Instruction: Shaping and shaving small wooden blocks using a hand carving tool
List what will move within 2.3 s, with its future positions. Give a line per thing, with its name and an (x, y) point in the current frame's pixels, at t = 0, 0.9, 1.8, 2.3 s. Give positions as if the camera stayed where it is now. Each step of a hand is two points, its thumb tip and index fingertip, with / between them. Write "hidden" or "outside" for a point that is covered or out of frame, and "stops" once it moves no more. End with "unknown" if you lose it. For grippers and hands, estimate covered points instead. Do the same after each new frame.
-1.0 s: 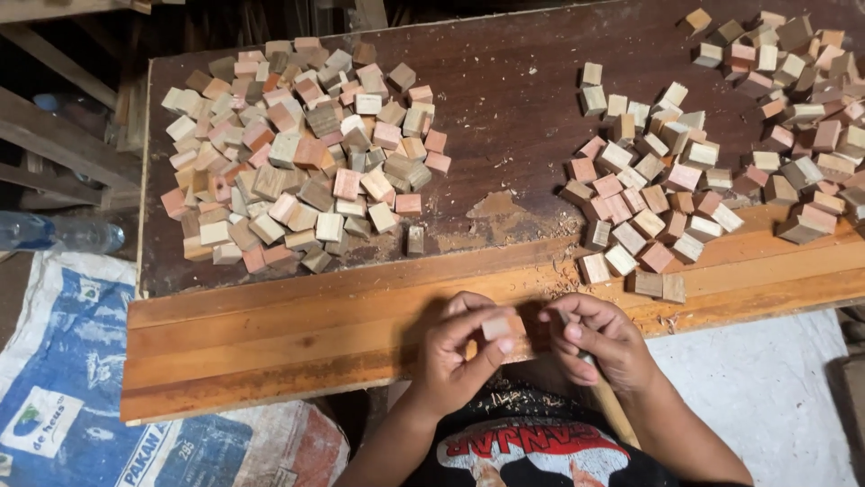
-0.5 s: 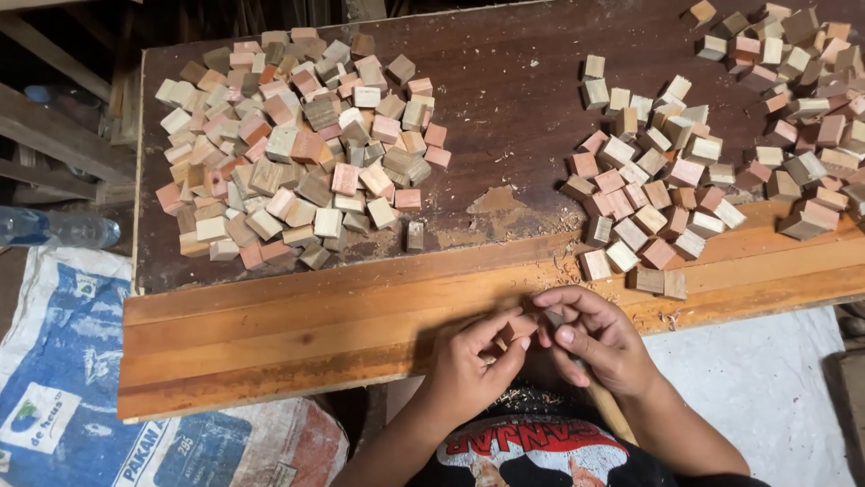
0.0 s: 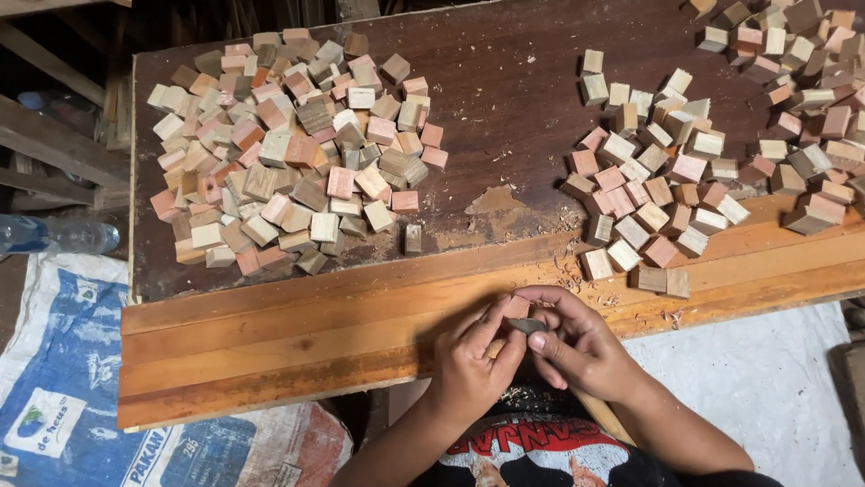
small pinkish wooden block: (515, 308) (524, 330) (513, 322) (516, 319)
wooden-handled carving knife: (578, 383) (610, 368) (594, 380) (585, 379)
left hand: (516, 332)/(508, 289) (523, 346)/(518, 313) (512, 336)/(513, 305) (510, 335)/(516, 291)
right hand: (532, 337)/(516, 296) (569, 305)/(550, 276) (561, 328)/(536, 300) (552, 337)/(532, 314)

